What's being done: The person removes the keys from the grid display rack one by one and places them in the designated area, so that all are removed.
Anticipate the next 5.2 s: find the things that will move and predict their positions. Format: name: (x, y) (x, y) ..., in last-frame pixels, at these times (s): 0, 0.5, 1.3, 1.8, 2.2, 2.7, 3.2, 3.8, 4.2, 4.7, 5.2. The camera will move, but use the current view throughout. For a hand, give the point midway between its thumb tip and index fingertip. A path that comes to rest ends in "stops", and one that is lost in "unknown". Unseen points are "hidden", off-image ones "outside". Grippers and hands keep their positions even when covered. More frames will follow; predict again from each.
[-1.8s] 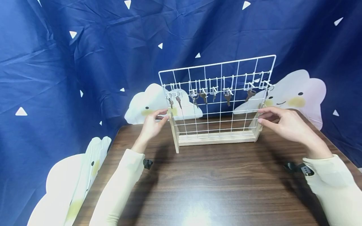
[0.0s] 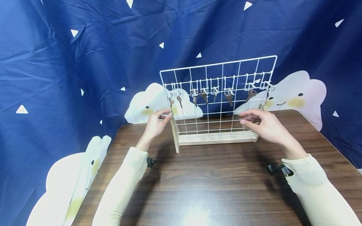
right hand: (243, 119) (239, 119) (231, 119) (229, 119) (225, 119) (218, 119) (212, 119) (204, 119) (199, 118) (193, 115) (187, 114)

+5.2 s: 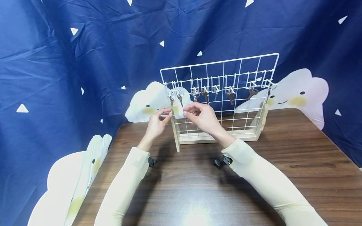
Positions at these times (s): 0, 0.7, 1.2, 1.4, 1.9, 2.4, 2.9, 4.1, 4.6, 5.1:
small silver key on ring: (172, 100) (172, 100) (172, 100) (172, 100) (172, 100) (172, 100) (171, 100) (172, 104) (176, 116) (182, 127)
right hand: (188, 113) (182, 108) (180, 105) (179, 104) (178, 102) (176, 101) (177, 100) (178, 103) (182, 114) (188, 124)

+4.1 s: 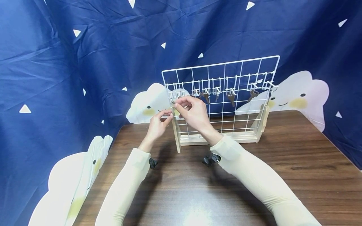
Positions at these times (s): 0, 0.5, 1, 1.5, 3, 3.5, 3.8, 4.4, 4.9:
small silver key on ring: (173, 105) (177, 118) (183, 128) (187, 135) (191, 157) (192, 162) (192, 163) stops
right hand: (179, 104) (183, 116) (189, 125) (193, 133) (198, 155) (198, 159) stops

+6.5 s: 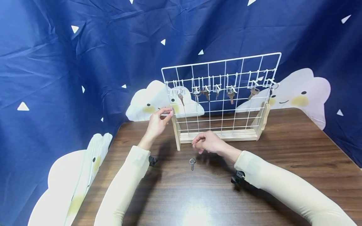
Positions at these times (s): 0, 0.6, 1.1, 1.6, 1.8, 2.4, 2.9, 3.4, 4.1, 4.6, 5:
right hand: (197, 145) (195, 139) (193, 133) (192, 128) (191, 125) (188, 116) (188, 109) (188, 104) (187, 101) (186, 98) (185, 98)

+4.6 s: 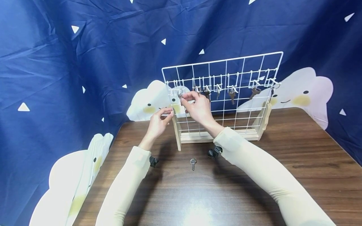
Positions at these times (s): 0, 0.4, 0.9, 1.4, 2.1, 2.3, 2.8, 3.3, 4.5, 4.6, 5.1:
silver key on ring: (180, 99) (180, 99) (179, 100) (179, 100) (180, 102) (180, 102) (180, 103) (180, 106) (192, 123) (192, 124) (195, 129)
right hand: (186, 98) (185, 97) (184, 97) (185, 97) (186, 100) (186, 100) (186, 102) (186, 105) (197, 121) (198, 122) (201, 128)

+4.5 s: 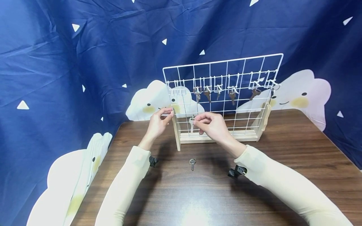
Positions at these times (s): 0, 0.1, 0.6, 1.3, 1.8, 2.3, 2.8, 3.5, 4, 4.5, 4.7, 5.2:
silver key on ring: (192, 123) (192, 124) (195, 129) (197, 139) (198, 146) (199, 152) (198, 157) (199, 163) stops
right hand: (198, 122) (198, 122) (201, 128) (203, 137) (204, 144) (205, 150) (205, 154) (205, 159) (205, 160) (207, 159) (208, 159) (208, 155)

